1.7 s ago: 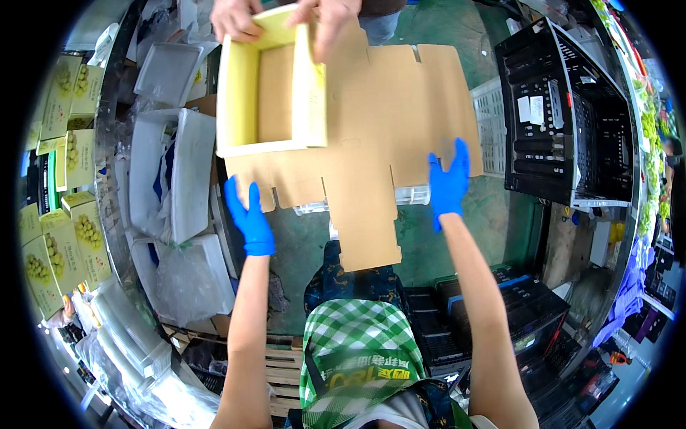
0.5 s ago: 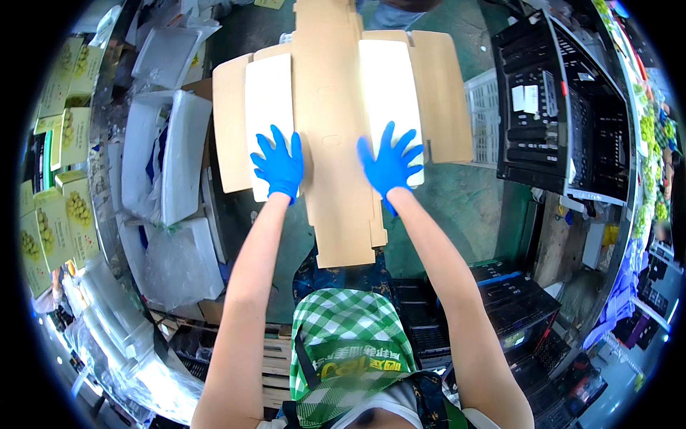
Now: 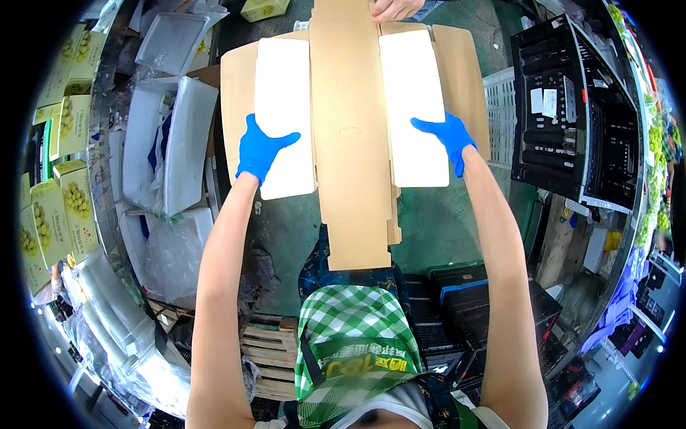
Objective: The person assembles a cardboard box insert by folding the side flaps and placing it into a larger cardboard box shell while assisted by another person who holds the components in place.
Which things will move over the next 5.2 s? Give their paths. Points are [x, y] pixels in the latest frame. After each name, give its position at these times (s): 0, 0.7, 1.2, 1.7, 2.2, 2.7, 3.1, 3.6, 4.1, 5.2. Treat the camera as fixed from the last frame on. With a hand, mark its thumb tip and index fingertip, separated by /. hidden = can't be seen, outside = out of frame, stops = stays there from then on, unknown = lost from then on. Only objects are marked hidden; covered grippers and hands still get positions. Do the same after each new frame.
yellow and brown foldable cardboard box: [349, 118] [347, 119] [358, 118] [359, 110] [361, 110] [363, 108] [360, 107] [355, 108] [353, 100] [363, 104]
left hand: [296, 133]/[260, 115] [318, 194]/[340, 157] [297, 174]/[305, 156] [347, 159]/[354, 138] [371, 164]/[344, 163] [373, 166]/[341, 167] [371, 168]/[340, 168] [331, 190]/[347, 158] [341, 163]/[320, 135] [345, 153]/[339, 98]
right hand: [412, 118]/[421, 115] [386, 147]/[375, 134] [419, 162]/[412, 152] [390, 160]/[386, 142] [401, 169]/[411, 145] [403, 228]/[395, 214] [394, 194]/[400, 153] [395, 168]/[396, 153] [401, 142]/[424, 119] [382, 171]/[390, 129]

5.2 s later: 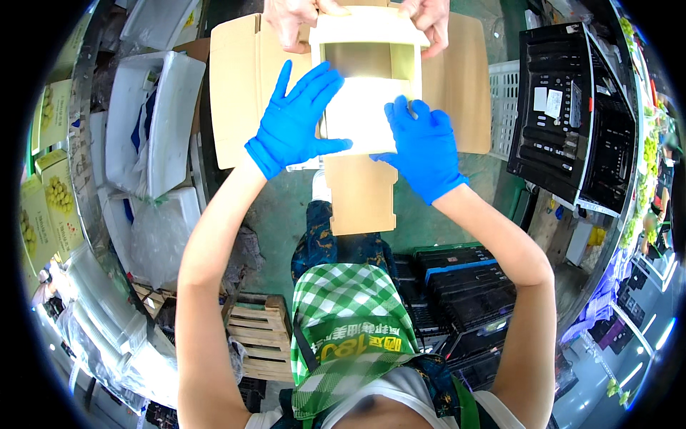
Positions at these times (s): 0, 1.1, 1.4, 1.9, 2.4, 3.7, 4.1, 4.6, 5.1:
left hand: [344, 136]/[341, 79] [340, 159]/[340, 141] [346, 161]/[310, 106] [357, 156]/[317, 99] [345, 167]/[315, 102] [338, 117]/[332, 82] [371, 175]/[389, 147] [360, 161]/[395, 150] [359, 153]/[389, 151]
right hand: [381, 156]/[392, 113] [349, 167]/[345, 157] [364, 173]/[344, 160] [356, 167]/[337, 148] [332, 154]/[336, 128] [382, 159]/[407, 127] [391, 159]/[411, 130] [390, 164]/[411, 128] [388, 144]/[404, 128]

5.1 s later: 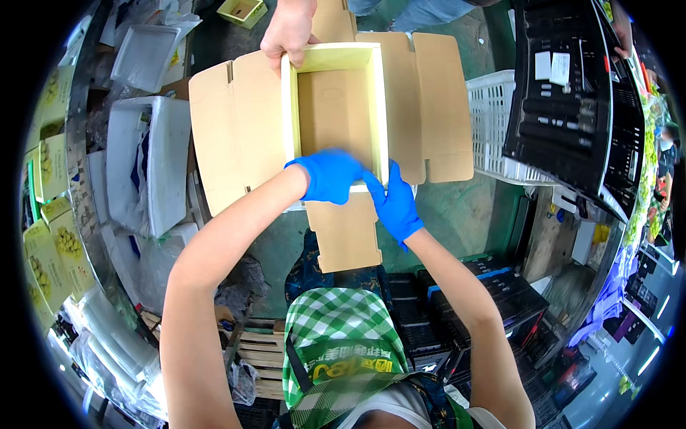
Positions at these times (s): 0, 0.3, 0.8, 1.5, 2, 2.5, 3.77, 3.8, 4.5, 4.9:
yellow and brown foldable cardboard box: [336, 116] [337, 110] [336, 94] [343, 68] [286, 45] [227, 30] stops
yellow and brown foldable cardboard box: [260, 123] [260, 123] [260, 123] [260, 123] [260, 123] [260, 123] [332, 117] [330, 118] [327, 134] [332, 136]
left hand: [335, 191]/[367, 184] [312, 172]/[289, 127] [287, 136]/[290, 123] [268, 137]/[278, 116] [308, 249]/[308, 237] [289, 277]/[291, 265] [215, 159]/[201, 161] [215, 161]/[201, 161] [253, 167]/[234, 141] [279, 153]/[252, 130]
right hand: [364, 179]/[381, 159] [365, 171]/[383, 156] [387, 144]/[389, 133] [411, 136]/[402, 128] [400, 247]/[397, 242] [395, 267]/[394, 261] [448, 128]/[466, 128] [451, 130]/[467, 130] [430, 145]/[439, 132] [398, 138]/[419, 128]

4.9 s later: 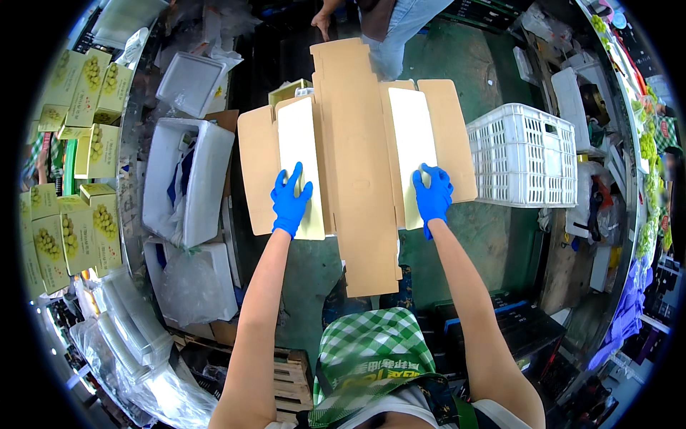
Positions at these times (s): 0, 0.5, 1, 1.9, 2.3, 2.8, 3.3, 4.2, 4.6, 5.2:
yellow and brown foldable cardboard box: [357, 166] [354, 157] [353, 167] [353, 163] [360, 158] [374, 175] [380, 176] [355, 172] [351, 167] [353, 173]
left hand: [311, 185]/[290, 163] [320, 187]/[277, 172] [320, 194]/[279, 180] [313, 191]/[281, 171] [338, 188]/[330, 151] [334, 241]/[346, 204] [326, 225]/[335, 213] [333, 223]/[326, 217] [349, 221]/[340, 211] [359, 213]/[337, 216]
right hand: [412, 175]/[430, 166] [414, 174]/[431, 170] [410, 178]/[431, 172] [402, 173]/[430, 155] [393, 171]/[411, 158] [405, 185]/[422, 160] [417, 210]/[397, 201] [390, 219]/[397, 211] [380, 211]/[386, 207] [390, 240]/[396, 231]

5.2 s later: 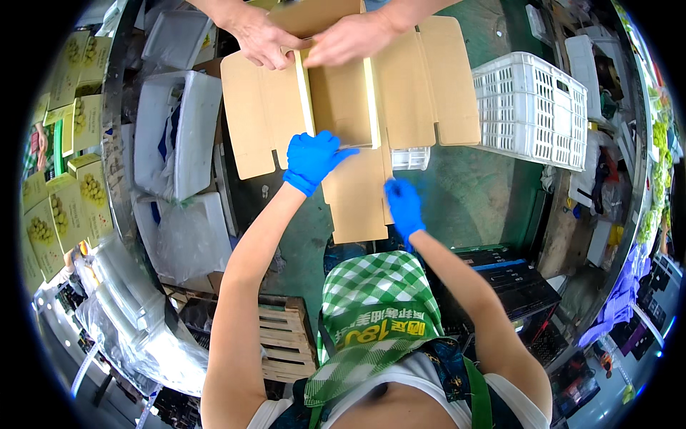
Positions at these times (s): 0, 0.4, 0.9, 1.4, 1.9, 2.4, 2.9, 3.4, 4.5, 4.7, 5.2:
yellow and brown foldable cardboard box: [339, 102] [340, 97] [347, 107] [347, 103] [340, 92] [340, 92] [340, 100] [341, 98] [339, 89] [339, 92] [339, 87]
left hand: [351, 151]/[327, 154] [353, 150]/[327, 153] [357, 153]/[330, 156] [323, 161]/[333, 136] [327, 142]/[309, 123] [338, 145]/[307, 117] [344, 157]/[337, 146] [336, 162]/[337, 159] [323, 176]/[336, 164] [332, 163]/[334, 154] [323, 171]/[331, 160]
right hand: [385, 181]/[392, 172] [377, 189]/[390, 183] [388, 172]/[392, 157] [391, 157]/[383, 133] [375, 141]/[384, 117] [377, 147]/[364, 114] [382, 152]/[370, 140] [381, 150]/[377, 149] [373, 155]/[368, 151] [374, 158]/[379, 156] [364, 146]/[361, 143]

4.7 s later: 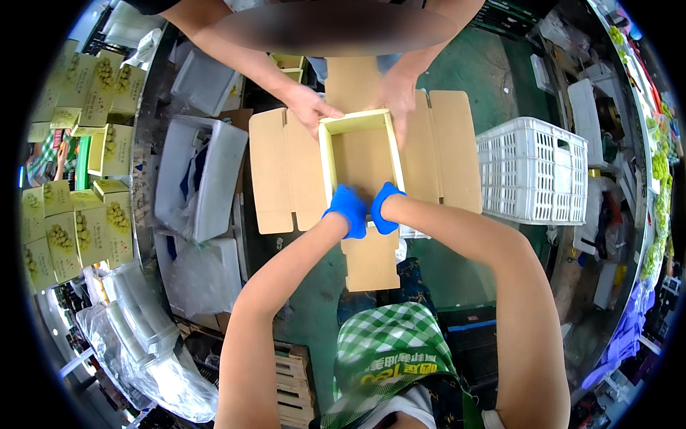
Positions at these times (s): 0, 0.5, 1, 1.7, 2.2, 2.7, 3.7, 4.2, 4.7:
yellow and brown foldable cardboard box: [360, 163] [360, 157] [360, 157] [306, 46] [306, 46] [306, 46] [306, 46] [306, 46] hidden
yellow and brown foldable cardboard box: [420, 156] [420, 156] [420, 156] [420, 156] [420, 156] [420, 156] [373, 185] stops
left hand: [352, 230]/[353, 220] [343, 237]/[350, 225] [365, 226]/[370, 207] [362, 235]/[337, 209] [347, 236]/[330, 215] [348, 244]/[332, 225] [259, 216]/[247, 209] [310, 223]/[290, 206] [330, 217]/[296, 201]
right hand: [389, 224]/[393, 221] [380, 215]/[378, 211] [386, 230]/[376, 211] [398, 224]/[414, 201] [403, 231]/[403, 222] [406, 236]/[406, 233] [482, 182]/[489, 186] [432, 197]/[450, 179] [427, 204]/[445, 196]

